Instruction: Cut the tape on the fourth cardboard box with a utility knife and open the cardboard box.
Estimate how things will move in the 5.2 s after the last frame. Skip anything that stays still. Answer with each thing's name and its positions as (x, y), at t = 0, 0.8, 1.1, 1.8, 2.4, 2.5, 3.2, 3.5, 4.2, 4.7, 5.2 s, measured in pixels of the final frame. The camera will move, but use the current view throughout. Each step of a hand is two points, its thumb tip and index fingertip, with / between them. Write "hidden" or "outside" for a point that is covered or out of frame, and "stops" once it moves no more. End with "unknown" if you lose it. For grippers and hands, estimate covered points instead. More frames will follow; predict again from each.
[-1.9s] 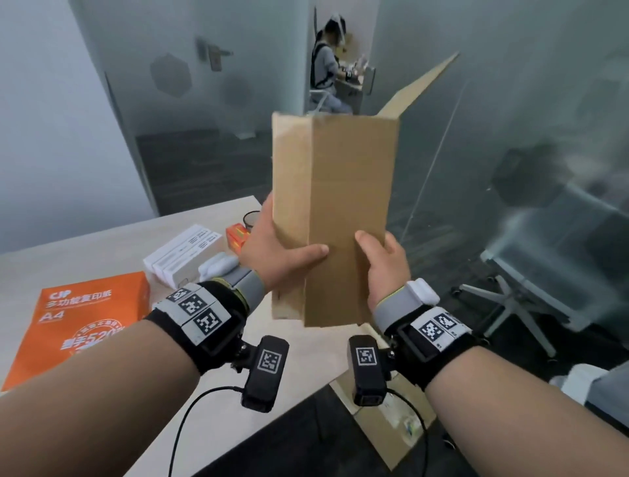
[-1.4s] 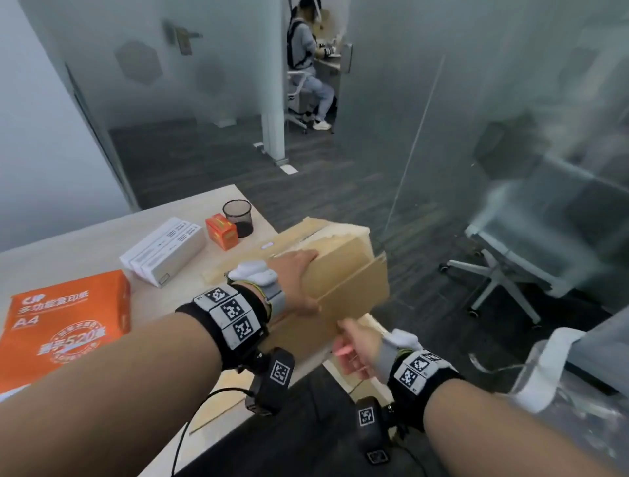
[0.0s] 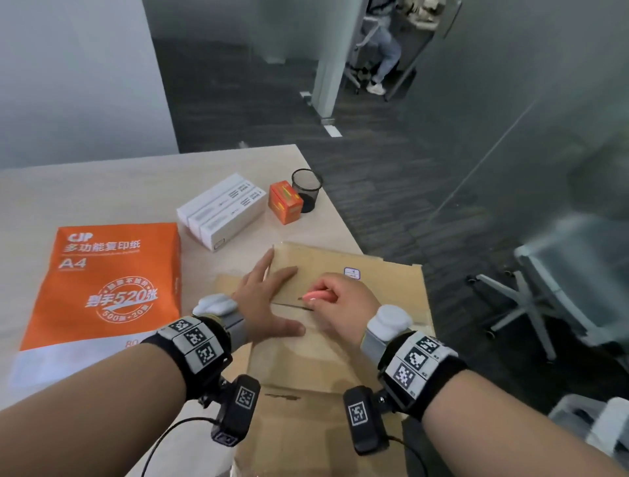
brown cardboard box: (329, 329) (323, 324) (324, 321) (328, 320) (332, 329) (332, 329) (340, 327) stops
small pink utility knife: (316, 295) (284, 298) (295, 301) (335, 307) (391, 315) (392, 315) (469, 329) (471, 325) (454, 322) (451, 320) (448, 326)
left hand: (304, 334)/(295, 267) (292, 325)/(292, 268) (295, 324)/(294, 268) (295, 324)/(293, 266) (298, 317)/(297, 264) (316, 308)/(325, 267) (411, 351)/(406, 309) (442, 368)/(423, 316) (439, 363)/(416, 322) stops
right hand: (311, 301)/(310, 298) (281, 302)/(275, 300) (292, 305)/(286, 302) (334, 308)/(328, 308) (391, 316)/(384, 318) (391, 317)/(386, 318) (464, 331)/(458, 331) (459, 326)/(456, 317) (447, 321)/(443, 310) (444, 318)/(441, 311) (441, 324)/(438, 318)

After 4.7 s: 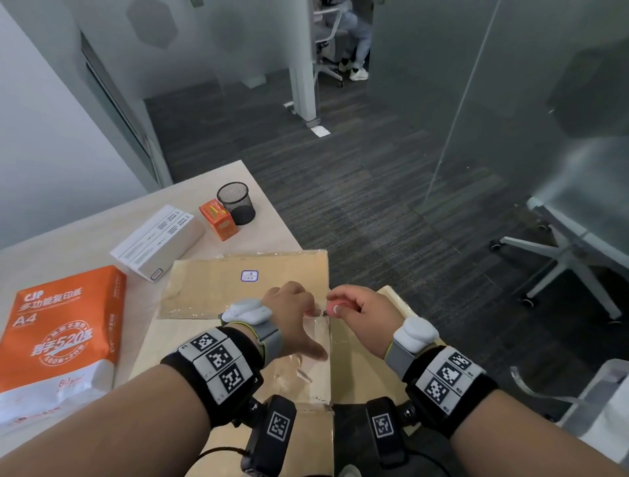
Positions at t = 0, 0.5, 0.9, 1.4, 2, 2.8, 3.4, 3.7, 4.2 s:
small pink utility knife: (340, 307) (342, 314) (343, 319) (340, 324) (346, 308) (348, 302) (351, 316) (333, 298) (186, 302)
left hand: (328, 356)/(314, 318) (328, 356)/(313, 317) (327, 358)/(313, 319) (325, 360)/(313, 318) (297, 319)/(310, 298) (304, 313)/(331, 276) (299, 305)/(322, 269) (257, 289)/(259, 288) (184, 282)/(199, 300)
right hand: (334, 306)/(323, 300) (335, 313)/(327, 307) (335, 318)/(328, 314) (332, 324)/(328, 322) (341, 304)/(341, 301) (341, 296)/(340, 294) (350, 313)/(350, 314) (330, 297)/(332, 288) (187, 299)/(188, 290)

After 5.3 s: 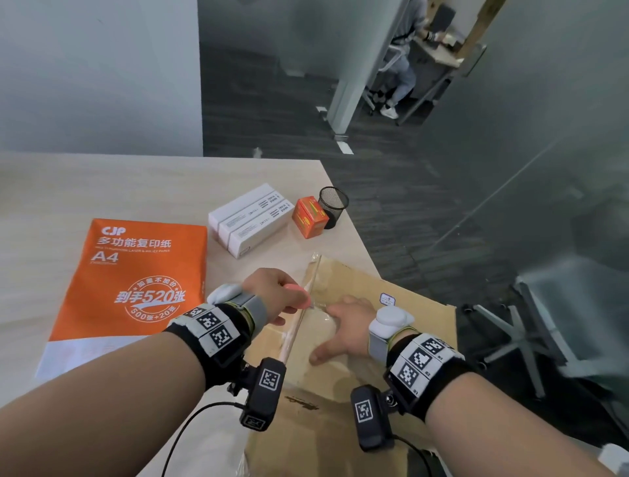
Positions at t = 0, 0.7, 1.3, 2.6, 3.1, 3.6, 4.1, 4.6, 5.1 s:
brown cardboard box: (354, 349) (352, 347) (347, 339) (349, 349) (350, 349) (347, 352) (343, 355) (346, 345) (366, 361)
small pink utility knife: (298, 295) (292, 309) (275, 289) (289, 313) (243, 307) (245, 291) (250, 291) (255, 290) (255, 290)
left hand: (308, 300)/(301, 294) (296, 308)/(293, 308) (283, 286)/(280, 286) (294, 307)/(289, 308) (255, 304)/(243, 303) (257, 296)/(253, 291) (260, 295)/(264, 284) (334, 332)/(337, 324) (380, 399)/(381, 334)
right hand: (308, 361)/(328, 333) (308, 365)/(325, 335) (330, 303)/(324, 277) (327, 336)/(318, 274) (328, 336)/(318, 275) (325, 338)/(317, 275) (324, 338)/(319, 274) (347, 298)/(349, 292) (432, 358)/(419, 340)

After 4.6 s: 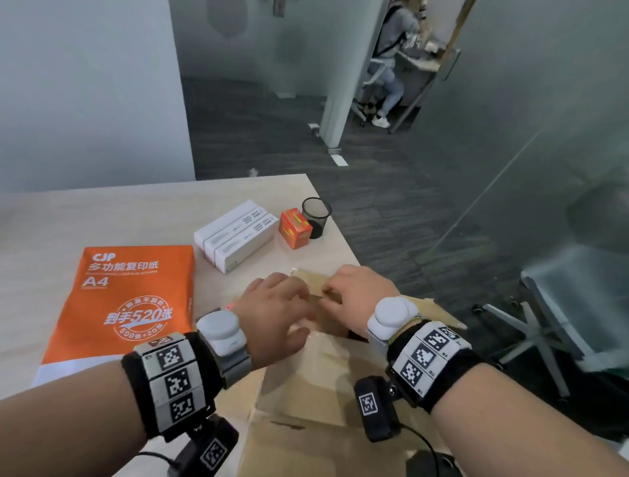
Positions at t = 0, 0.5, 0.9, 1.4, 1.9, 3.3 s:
brown cardboard box: (329, 349) (365, 376) (403, 429) (379, 409) (396, 387) (428, 375)
left hand: (304, 334)/(310, 326) (357, 398)/(357, 334) (410, 454)/(348, 422) (315, 424)/(357, 380) (344, 367)/(358, 345) (405, 283)/(413, 281)
right hand: (318, 301)/(324, 295) (404, 353)/(394, 336) (451, 438)/(444, 425) (385, 445)/(371, 390) (452, 390)/(438, 368) (524, 376)/(509, 368)

